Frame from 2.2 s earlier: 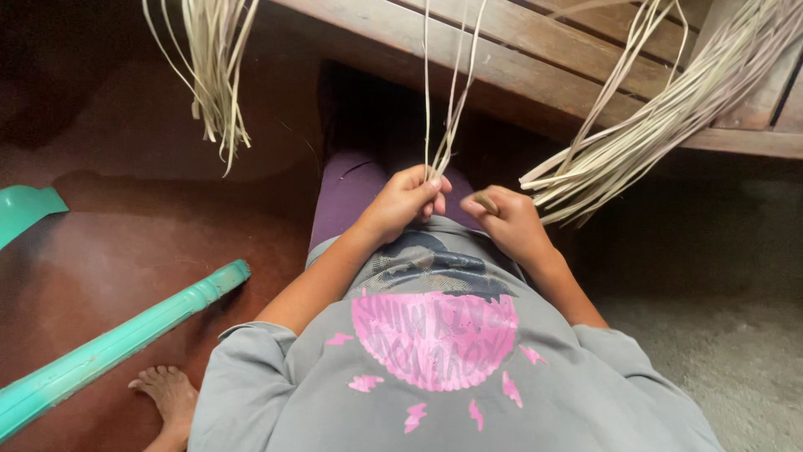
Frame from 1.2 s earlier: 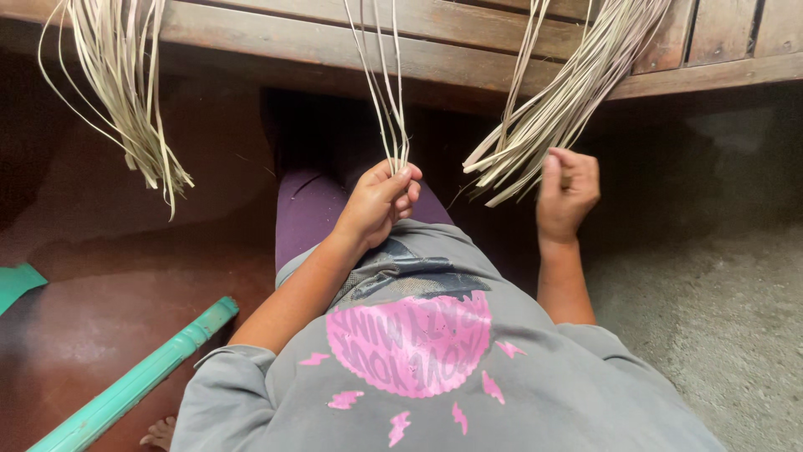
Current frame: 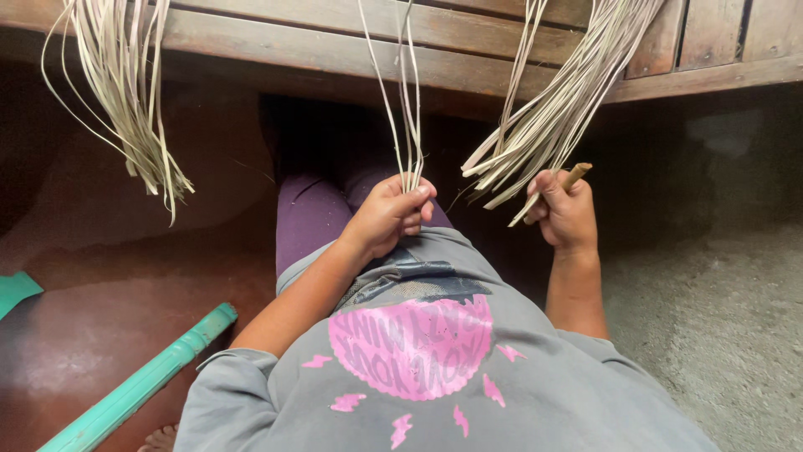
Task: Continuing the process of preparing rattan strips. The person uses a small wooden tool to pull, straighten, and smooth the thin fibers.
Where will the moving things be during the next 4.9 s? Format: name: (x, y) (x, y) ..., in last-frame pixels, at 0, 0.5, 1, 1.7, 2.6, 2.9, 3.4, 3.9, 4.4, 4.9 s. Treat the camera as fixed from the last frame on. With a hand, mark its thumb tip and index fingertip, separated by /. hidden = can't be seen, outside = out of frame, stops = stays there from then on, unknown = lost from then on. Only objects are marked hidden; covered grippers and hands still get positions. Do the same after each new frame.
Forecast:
small wooden stick tool: (568, 182) (617, 175) (589, 182) (532, 189) (518, 128) (556, 128) (539, 142) (513, 131) (489, 165) (481, 167)
small bunch of thin rattan strips: (404, 100) (393, 97) (374, 95) (464, 116) (397, 97) (399, 95) (406, 98) (419, 108) (403, 105) (402, 107)
single thin rattan strip: (571, 141) (636, 118) (602, 127) (548, 132) hidden hidden hidden hidden hidden hidden
split rattan strips joined at base: (518, 69) (518, 69) (518, 69) (518, 69) (518, 69) (518, 76) (516, 89) (456, 94) (445, 100) (458, 100)
left hand: (428, 187)/(430, 187) (420, 181)/(427, 187) (404, 172)/(416, 176) (480, 219)/(477, 206) (432, 173)/(435, 172) (430, 167)/(433, 165) (437, 179)/(450, 171) (453, 203)/(451, 193) (447, 192)/(440, 183) (449, 194)/(442, 183)
right hand: (545, 166)/(538, 191) (591, 157)/(589, 168) (561, 174)/(559, 184) (495, 193)/(500, 187) (502, 130)/(514, 140) (518, 126)/(517, 134) (515, 133)/(516, 146) (491, 121)/(477, 138) (452, 174)/(459, 177) (454, 175)/(455, 171)

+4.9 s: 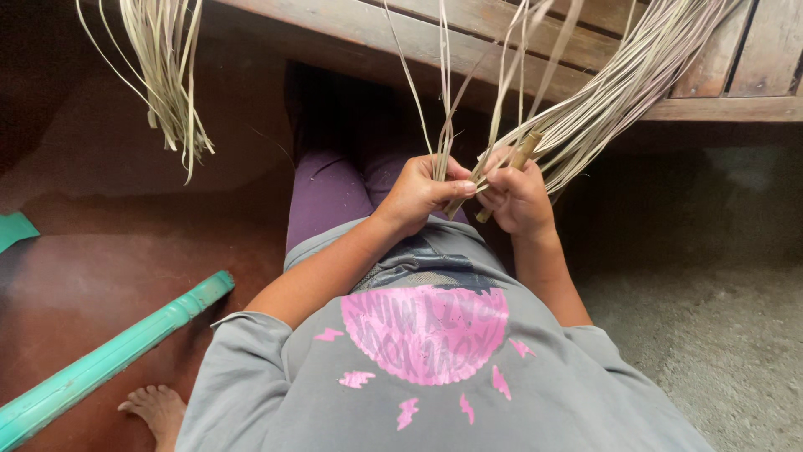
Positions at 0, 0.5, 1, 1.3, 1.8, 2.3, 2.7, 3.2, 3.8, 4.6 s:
small bunch of thin rattan strips: (442, 95) (446, 96) (442, 95) (443, 94) (437, 94) (436, 94) (438, 93) (432, 88) (411, 77) (432, 86)
left hand: (477, 190)/(470, 179) (476, 196)/(470, 183) (474, 193)/(468, 180) (474, 193)/(468, 181) (472, 190)/(466, 179) (472, 190)/(466, 179) (473, 192)/(467, 181) (458, 160)/(457, 171) (426, 156)/(444, 139) (430, 157)/(458, 151)

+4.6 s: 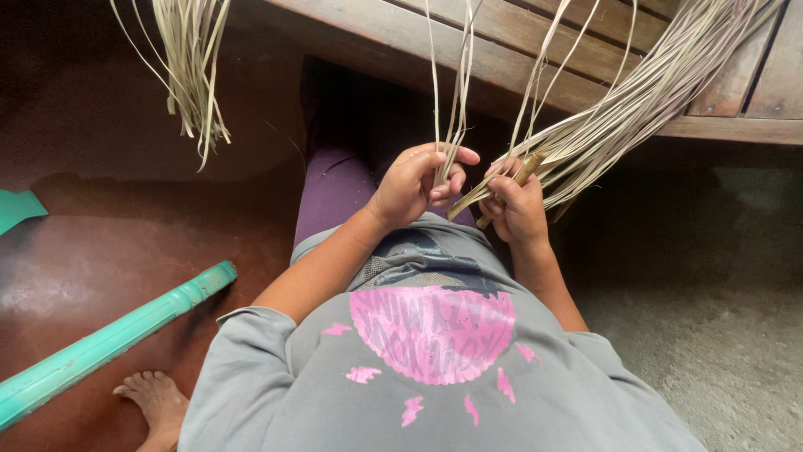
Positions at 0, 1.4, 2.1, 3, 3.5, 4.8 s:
small wooden stick tool: (518, 180) (507, 182) (506, 183) (518, 185) (519, 185) (502, 185)
small bunch of thin rattan strips: (454, 88) (459, 90) (456, 86) (418, 76) (468, 100) (476, 108)
split rattan strips joined at base: (533, 95) (527, 96) (526, 99) (534, 90) (533, 100) (502, 104)
left hand: (447, 158)/(475, 154) (446, 156)/(465, 166) (442, 139)/(460, 164) (423, 144)/(438, 145) (454, 182)/(462, 176) (462, 191)/(463, 187)
right hand: (488, 180)/(490, 173) (478, 183)/(477, 175) (473, 186)/(473, 179) (506, 175)/(495, 168) (496, 171)/(491, 164) (469, 179)/(476, 181)

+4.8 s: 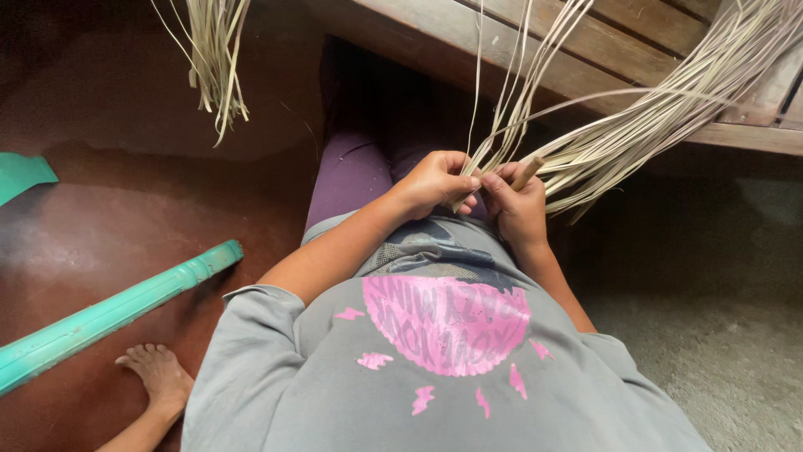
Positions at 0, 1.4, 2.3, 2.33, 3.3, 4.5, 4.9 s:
small wooden stick tool: (521, 181) (531, 184) (539, 187) (539, 186) (531, 184) (503, 183) (513, 186)
small bunch of thin rattan strips: (501, 100) (519, 117) (509, 98) (510, 99) (495, 94) (482, 99) (476, 100)
split rattan strips joined at base: (527, 98) (550, 99) (547, 98) (548, 99) (540, 99) (527, 100) (531, 108)
left hand: (479, 185)/(480, 180) (491, 187)/(493, 182) (494, 174)/(498, 181) (493, 173)/(498, 181) (473, 167)/(476, 152) (476, 168)/(484, 159) (484, 166)/(483, 160)
right hand: (487, 173)/(494, 176) (497, 174)/(504, 179) (508, 168)/(518, 181) (508, 169)/(517, 182) (502, 175)/(502, 178) (471, 183)/(471, 180) (475, 189)/(479, 190)

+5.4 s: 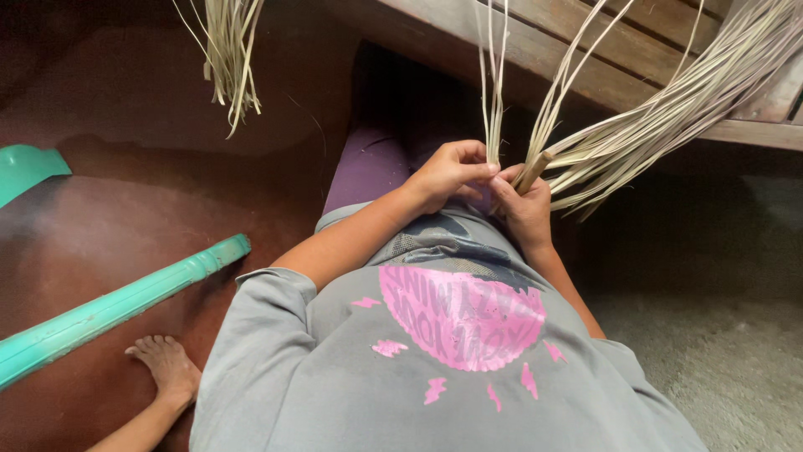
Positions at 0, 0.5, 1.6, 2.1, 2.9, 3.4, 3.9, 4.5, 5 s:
small wooden stick tool: (527, 178) (537, 173) (531, 170) (556, 173) (544, 170) (544, 171) (544, 169) (537, 171) (532, 163)
small bunch of thin rattan strips: (494, 90) (510, 95) (505, 90) (512, 94) (540, 112) (539, 113) (542, 115) (529, 112) (512, 97)
split rattan strips joined at base: (552, 100) (552, 98) (556, 93) (569, 89) (548, 98) (547, 98) (550, 98) (539, 101) (572, 97)
left hand: (499, 170)/(495, 166) (495, 177)/(490, 170) (488, 163)/(486, 154) (490, 169)/(488, 157) (493, 184)/(493, 174) (493, 184)/(492, 173) (492, 188)/(492, 178) (497, 194)/(496, 186) (506, 187)/(500, 177)
right hand: (491, 178)/(496, 176) (509, 164)/(505, 168) (512, 160)/(496, 168) (527, 158)/(520, 150) (512, 158)/(512, 162) (516, 157)/(514, 163) (512, 159)/(514, 168) (507, 154)/(506, 171) (524, 155)/(502, 139)

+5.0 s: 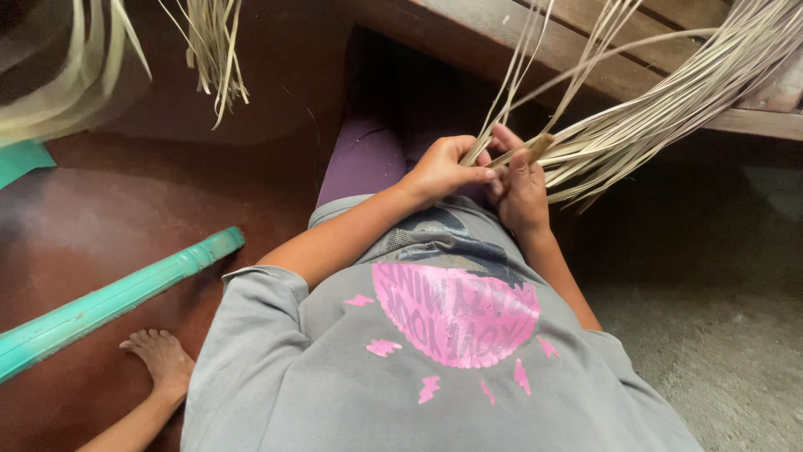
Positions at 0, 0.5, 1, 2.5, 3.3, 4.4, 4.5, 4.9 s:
small wooden stick tool: (531, 157) (546, 166) (543, 165) (538, 164) (651, 185) (610, 159) (610, 161) (603, 161)
small bunch of thin rattan strips: (511, 88) (509, 91) (481, 89) (527, 94) (587, 83) (559, 83) stops
split rattan strips joined at base: (573, 88) (543, 88) (526, 92) (543, 81) hidden hidden hidden hidden
few pale rattan strips: hidden hidden hidden hidden (637, 127) (602, 122) stops
left hand: (504, 181)/(498, 171) (495, 170)/(489, 168) (491, 164)/(481, 160) (500, 178)/(498, 179) (568, 150)/(562, 133) (547, 170)/(544, 159) stops
right hand: (523, 148)/(500, 131) (503, 155)/(506, 157) (502, 160)/(517, 153) (507, 157)/(502, 152) (617, 163)/(617, 152) (566, 157)/(575, 155) (568, 154)/(574, 157) (570, 151)/(570, 163)

